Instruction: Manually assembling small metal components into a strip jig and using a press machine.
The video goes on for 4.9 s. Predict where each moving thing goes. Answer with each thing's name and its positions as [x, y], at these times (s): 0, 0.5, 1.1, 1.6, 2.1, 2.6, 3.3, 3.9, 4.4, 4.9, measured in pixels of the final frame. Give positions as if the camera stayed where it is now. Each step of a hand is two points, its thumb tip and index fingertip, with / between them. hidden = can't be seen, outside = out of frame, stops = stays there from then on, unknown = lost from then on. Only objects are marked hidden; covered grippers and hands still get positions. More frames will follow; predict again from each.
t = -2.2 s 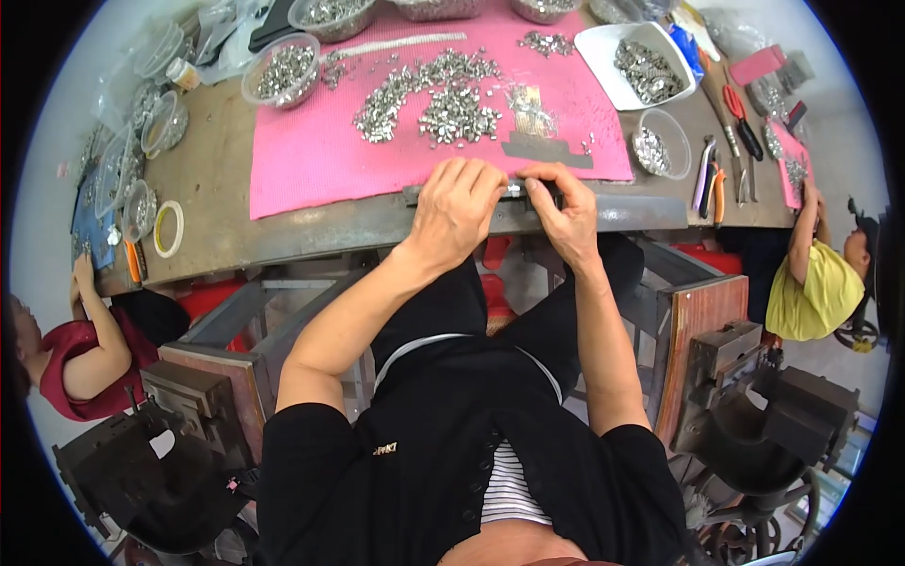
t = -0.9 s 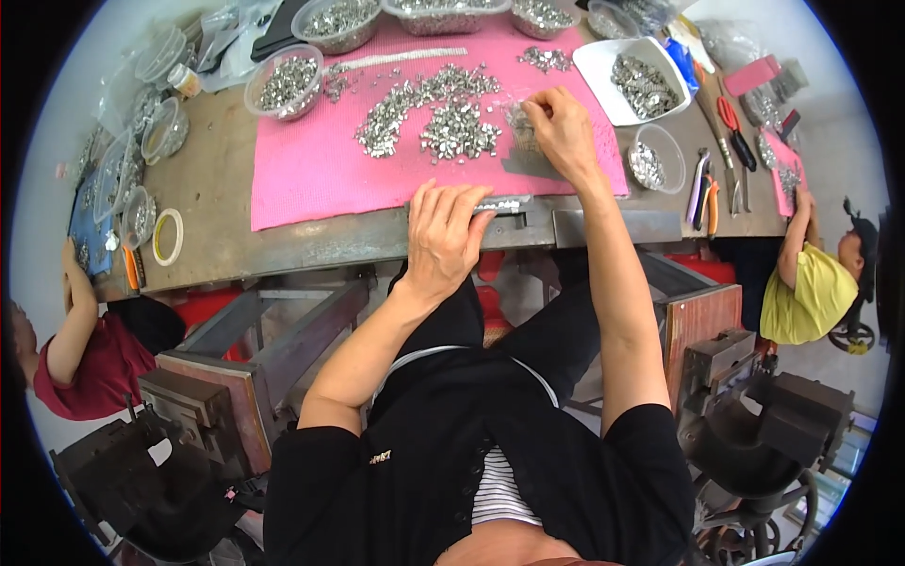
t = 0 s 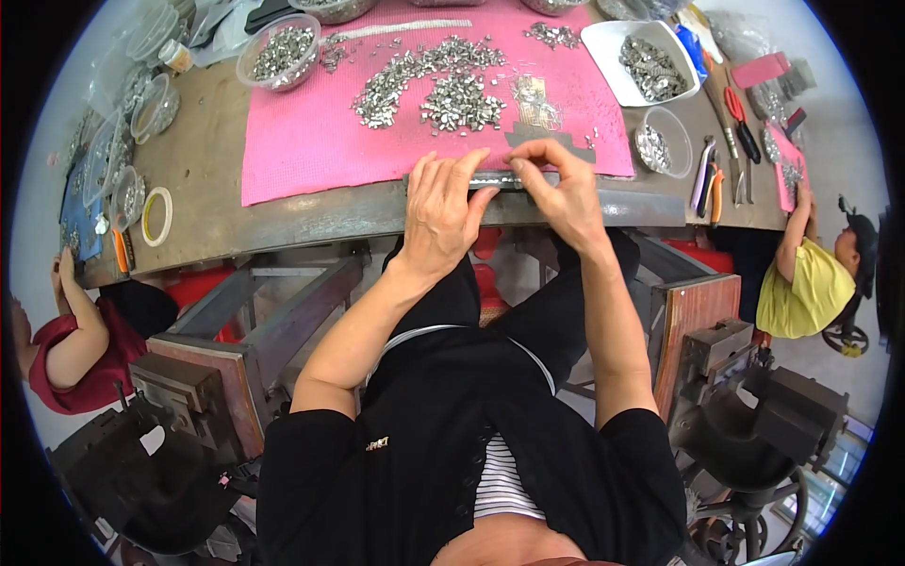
right hand: [516, 159]/[517, 152] [506, 181]/[506, 171] [551, 156]/[548, 133] [549, 165]/[542, 151] [553, 156]/[554, 148] [530, 141]/[541, 139] [550, 164]/[549, 157] [517, 176]/[520, 171] [521, 173]/[519, 165] [517, 119]/[522, 114]

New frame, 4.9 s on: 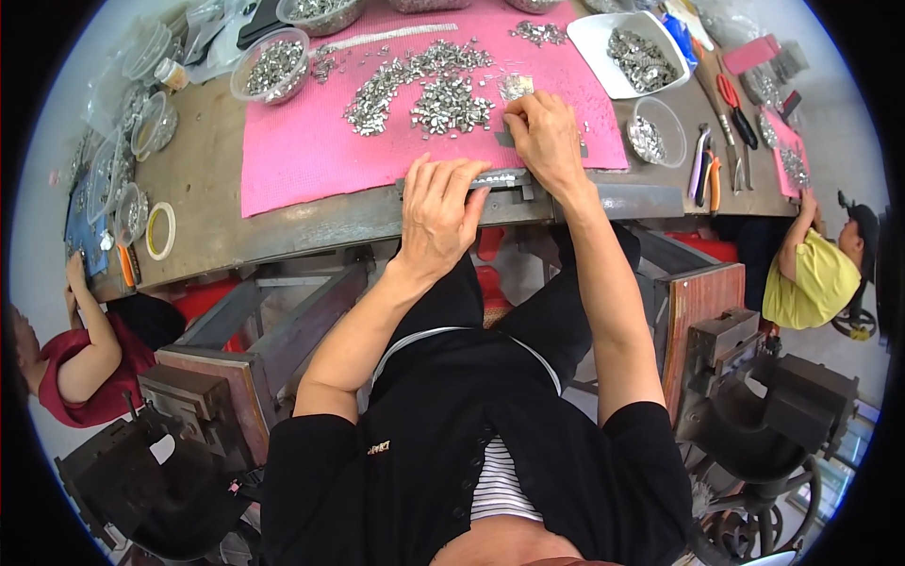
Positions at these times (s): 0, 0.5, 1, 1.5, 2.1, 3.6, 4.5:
steel strip jig: [478, 181] [472, 183] [472, 183] [469, 181] [465, 185] stops
left hand: [481, 190]/[483, 163] [482, 190]/[482, 156] [483, 190]/[482, 156] [481, 189]/[479, 157] [407, 133]/[409, 116] [404, 146]/[407, 134] [394, 158]/[391, 154]
right hand: [508, 119]/[512, 114] [507, 175]/[512, 170] [508, 174]/[513, 169] [502, 176]/[506, 171] [504, 153]/[500, 145] [458, 155]/[461, 147] [457, 156]/[462, 149]

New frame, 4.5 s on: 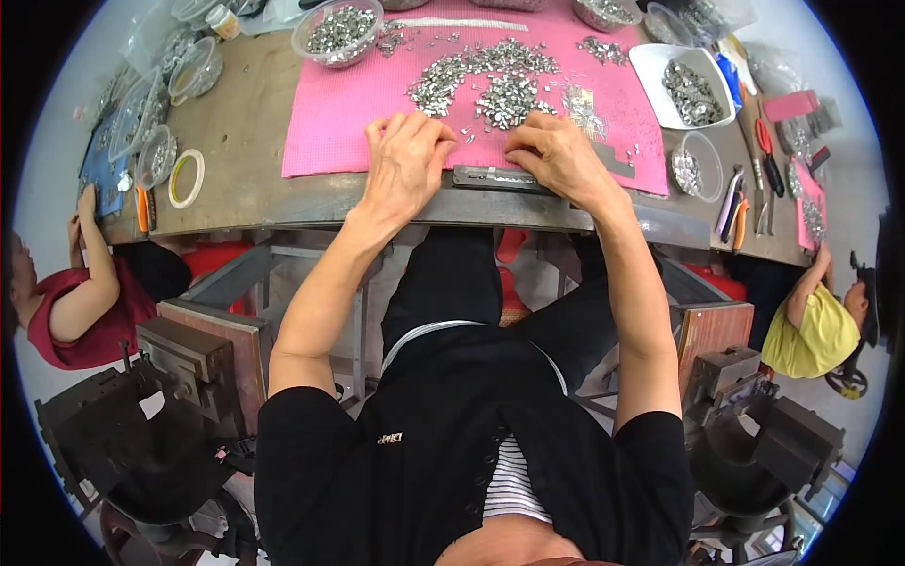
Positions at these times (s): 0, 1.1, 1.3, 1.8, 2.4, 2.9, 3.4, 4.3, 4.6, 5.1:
left hand: [449, 144]/[447, 140] [496, 181]/[497, 170] [476, 160]/[480, 149] [462, 131]/[460, 125] [451, 151]/[455, 145] [499, 175]/[498, 168] [506, 179]/[507, 169] [409, 87]/[410, 77] [412, 85]/[413, 78] [409, 84]/[405, 79]
right hand: [511, 154]/[517, 148] [518, 182]/[519, 173] [513, 155]/[509, 145] [487, 136]/[497, 133] [520, 150]/[519, 142] [529, 180]/[534, 171] [529, 180]/[533, 172] [477, 84]/[477, 79] [480, 87]/[484, 83] [544, 174]/[547, 169]

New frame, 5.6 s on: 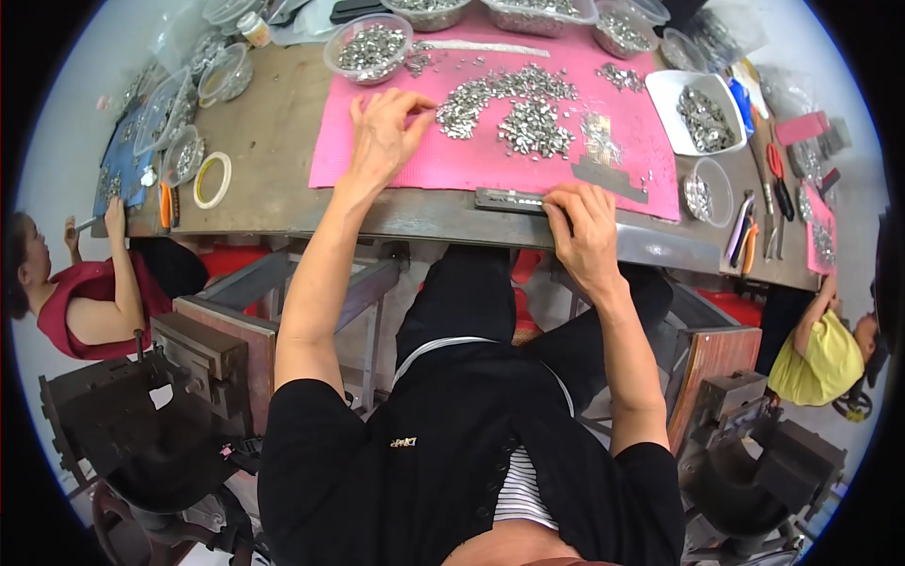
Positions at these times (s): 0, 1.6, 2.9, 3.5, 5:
steel strip jig: [526, 204] [531, 203] [541, 205] [539, 204] [693, 308]
assembled silver link strip: hidden [544, 203] [544, 203] hidden [690, 310]
left hand: [431, 116]/[428, 106] [425, 103]/[425, 93] [538, 194]/[538, 191] [543, 201]/[540, 197] [688, 287]/[708, 268]
right hand: [550, 207]/[552, 201] [498, 73]/[495, 70] [573, 178]/[574, 171] [566, 202]/[573, 196] [699, 370]/[725, 359]

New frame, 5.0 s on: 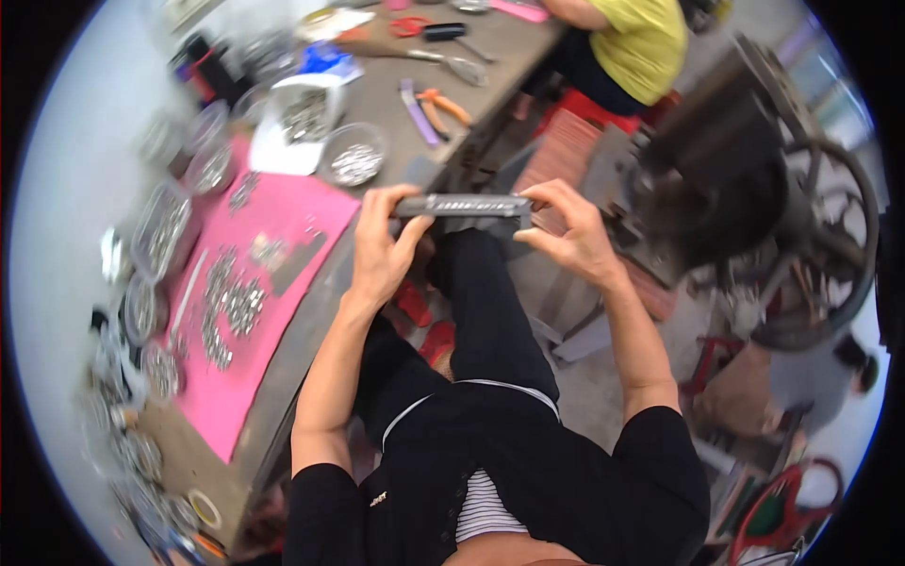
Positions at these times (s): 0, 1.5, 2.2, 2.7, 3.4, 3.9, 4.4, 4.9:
steel strip jig: [467, 207] [617, 176] [618, 176] [623, 179] [629, 182] [569, 207] [323, 322] [301, 325]
assembled silver link strip: [474, 207] hidden hidden hidden hidden [561, 206] [323, 318] hidden
left hand: [422, 220]/[411, 190] [623, 237]/[618, 163] [630, 229]/[623, 162] unknown
right hand: [519, 236]/[523, 199] [844, 294]/[840, 302] [828, 308]/[832, 315] [848, 286]/[851, 289] unknown

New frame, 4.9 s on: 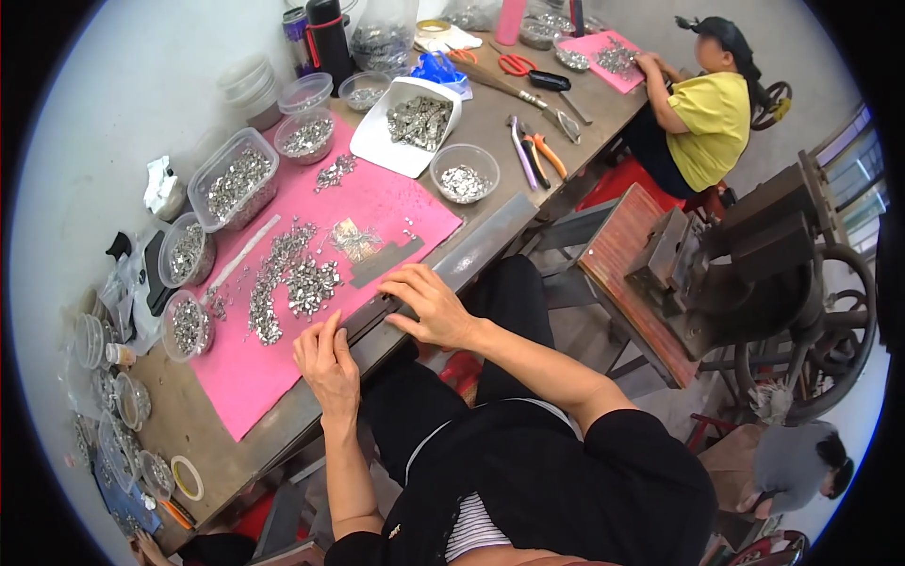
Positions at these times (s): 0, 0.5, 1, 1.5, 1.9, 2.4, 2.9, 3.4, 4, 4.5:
flat dark metal bar: [348, 331] [284, 385] stops
left hand: [343, 332]/[339, 315] [290, 389]/[275, 372] [339, 355]/[312, 336] [350, 346]/[326, 327] [360, 321]/[336, 297] [403, 226]/[403, 217] [375, 248]/[371, 243] [369, 258]/[368, 252] [384, 257]/[382, 253] [369, 266]/[366, 262]
right hand: [391, 321]/[382, 285] [385, 311]/[379, 282] [383, 309]/[377, 282] [383, 295]/[375, 290] [407, 161]/[404, 151] [418, 215]/[416, 211] [410, 229]/[411, 224] [385, 300]/[377, 296] [421, 218]/[421, 213] [415, 230]/[418, 224]

